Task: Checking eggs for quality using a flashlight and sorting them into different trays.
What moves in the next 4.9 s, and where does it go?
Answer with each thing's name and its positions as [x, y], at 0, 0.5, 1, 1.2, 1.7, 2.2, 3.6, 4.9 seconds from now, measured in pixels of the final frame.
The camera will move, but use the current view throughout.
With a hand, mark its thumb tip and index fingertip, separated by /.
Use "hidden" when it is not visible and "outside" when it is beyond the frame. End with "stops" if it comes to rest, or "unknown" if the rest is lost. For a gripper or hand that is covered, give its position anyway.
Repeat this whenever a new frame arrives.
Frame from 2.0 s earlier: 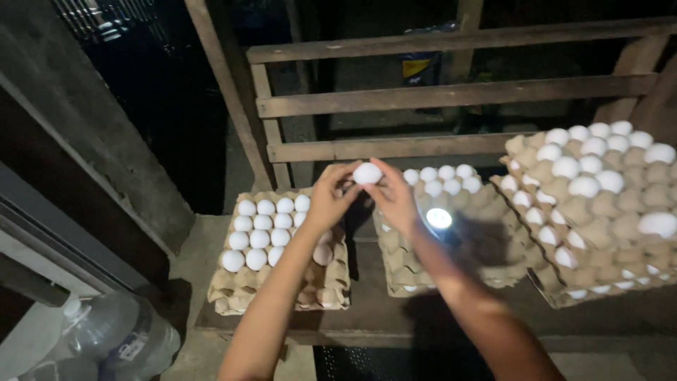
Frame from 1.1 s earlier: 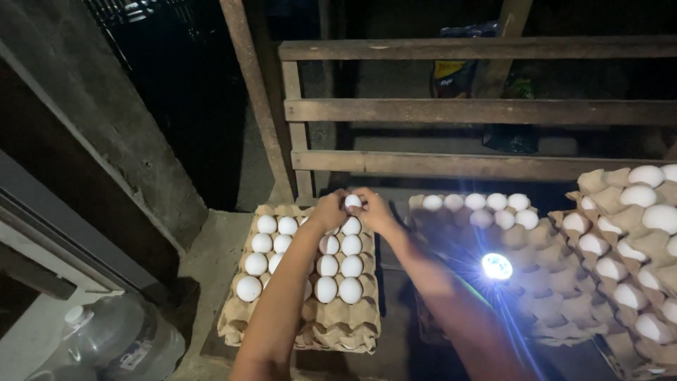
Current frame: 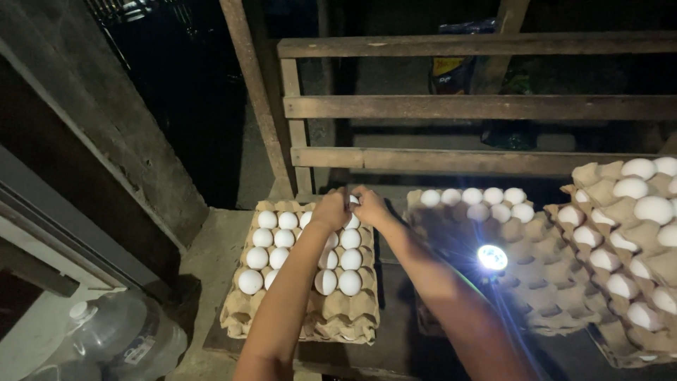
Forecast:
white egg: [353, 201] [382, 202] stops
white egg: [478, 213] [483, 212] [487, 212] hidden hidden hidden [498, 217] [495, 221]
left hand: [349, 211]/[345, 197] [395, 198]/[401, 180] [470, 225]/[473, 209] [474, 229]/[477, 209] [479, 231]/[473, 209] [475, 230]/[474, 209] [485, 229]/[486, 206] [481, 230]/[484, 209]
right hand: [349, 206]/[353, 192] [402, 180]/[406, 169] [486, 216]/[485, 201] [480, 224]/[478, 203] [481, 223]/[474, 199] [483, 227]/[479, 200] [498, 234]/[499, 205] [498, 236]/[497, 207]

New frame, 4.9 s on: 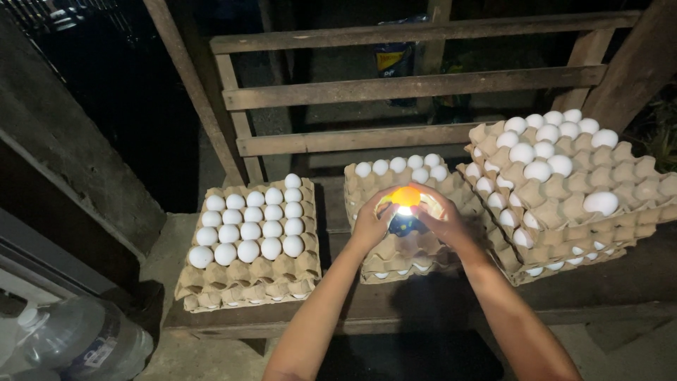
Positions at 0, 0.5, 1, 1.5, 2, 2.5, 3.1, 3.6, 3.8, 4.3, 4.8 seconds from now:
white egg: [406, 196] [405, 196] [405, 199] [405, 198] [406, 198] [404, 193] [400, 181] [392, 193] [391, 195] [395, 201] [406, 197]
left hand: [398, 207]/[399, 187] [396, 208]/[397, 189] [399, 211]/[396, 189] [401, 211]/[396, 189] [400, 209]/[395, 189] [399, 205]/[394, 185] [392, 202]/[385, 166] [383, 217]/[374, 178] [384, 219]/[371, 181] [391, 223]/[377, 187] [400, 211]/[394, 186]
right hand: [412, 210]/[410, 184] [413, 210]/[410, 200] [413, 210]/[408, 195] [411, 212]/[411, 188] [411, 214]/[412, 186] [412, 208]/[412, 182] [410, 202]/[413, 165] [402, 216]/[407, 177] [401, 216]/[405, 177] [406, 221]/[408, 180] [414, 211]/[417, 182]

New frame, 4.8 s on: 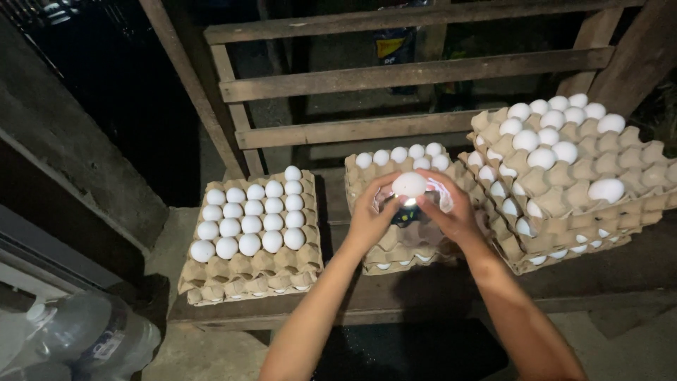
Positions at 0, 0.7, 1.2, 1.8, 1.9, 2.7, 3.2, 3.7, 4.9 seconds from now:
white egg: [409, 185] [414, 188] [425, 184] [431, 177] [430, 175] [415, 184] [415, 185] [414, 185] [590, 181]
small black flashlight: [408, 211] [408, 211] [408, 211] [402, 195] [404, 195] [408, 203] stops
left hand: [404, 200]/[398, 174] [411, 201]/[407, 179] [412, 196]/[410, 178] [413, 208]/[393, 183] [414, 211]/[399, 181] [416, 218]/[401, 182] [416, 212]/[400, 181] [417, 218]/[403, 181] [423, 223]/[397, 181]
right hand: [418, 199]/[420, 171] [419, 202]/[420, 178] [421, 196]/[423, 173] [429, 183]/[430, 166] [430, 181]/[430, 163] [412, 195]/[414, 171] [411, 200]/[412, 174] [411, 199]/[413, 173] [579, 196]/[583, 167]

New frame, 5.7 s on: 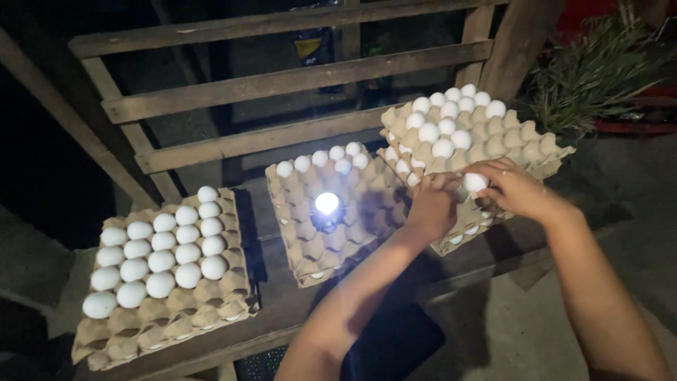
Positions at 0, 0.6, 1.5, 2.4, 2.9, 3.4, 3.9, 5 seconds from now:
white egg: [475, 181] [444, 171] stops
white egg: [343, 166] [343, 166] [329, 173] [317, 179] [316, 183] stops
left hand: [452, 206]/[461, 190] [381, 178]/[388, 149] [318, 192]/[317, 175] [311, 190]/[311, 173] [313, 195]/[310, 176] stops
right hand: [478, 195]/[464, 169] [404, 176]/[401, 157] [340, 176]/[319, 164] [320, 196]/[314, 170] stops

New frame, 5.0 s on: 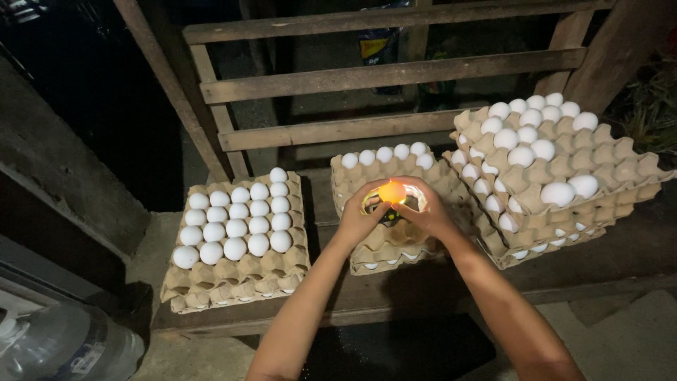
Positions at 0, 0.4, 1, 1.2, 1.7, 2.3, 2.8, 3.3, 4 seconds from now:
white egg: [392, 193] [392, 192] [392, 192] [392, 191] [393, 184] [395, 186] [364, 177] [287, 169] [255, 173]
left hand: [388, 203]/[388, 180] [388, 203]/[388, 181] [388, 203]/[388, 180] [389, 202]/[388, 180] [389, 197]/[388, 175] [393, 198]/[392, 177] [364, 188]/[357, 165] [292, 179]/[282, 157] [261, 179]/[253, 160]
right hand: [393, 206]/[393, 179] [392, 207]/[393, 179] [393, 206]/[393, 180] [393, 207]/[393, 180] [395, 200]/[394, 173] [398, 200]/[397, 175] [364, 193]/[369, 167] [293, 181]/[291, 156] [282, 186]/[266, 163]

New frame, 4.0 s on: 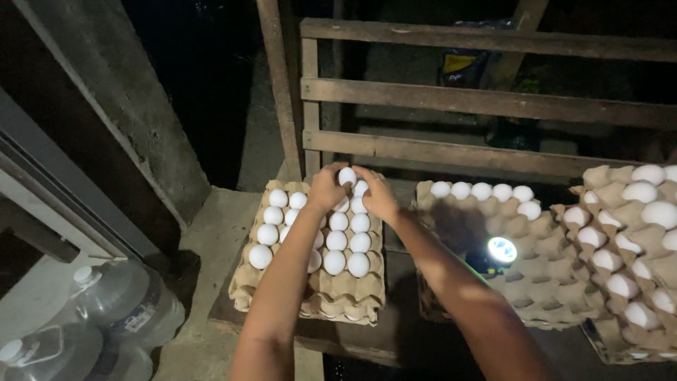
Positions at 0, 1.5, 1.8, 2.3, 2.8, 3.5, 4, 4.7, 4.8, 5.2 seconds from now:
white egg: [346, 177] [339, 188] [343, 183] stops
white egg: [440, 189] [440, 189] [440, 189] [440, 189] [442, 188] [478, 188] [512, 232] [505, 235] stops
left hand: [350, 184]/[345, 162] [331, 186]/[334, 184] [322, 188]/[315, 182] [388, 176]/[393, 168] [437, 197]/[443, 180] [479, 201]/[468, 180] [502, 251]/[498, 222] [492, 250]/[490, 225] stops
right hand: [367, 194]/[355, 167] [342, 182]/[342, 180] [350, 171]/[352, 166] [418, 175]/[418, 165] [471, 200]/[465, 189] [491, 197]/[482, 177] [513, 248]/[520, 225] [506, 253]/[510, 233] stops

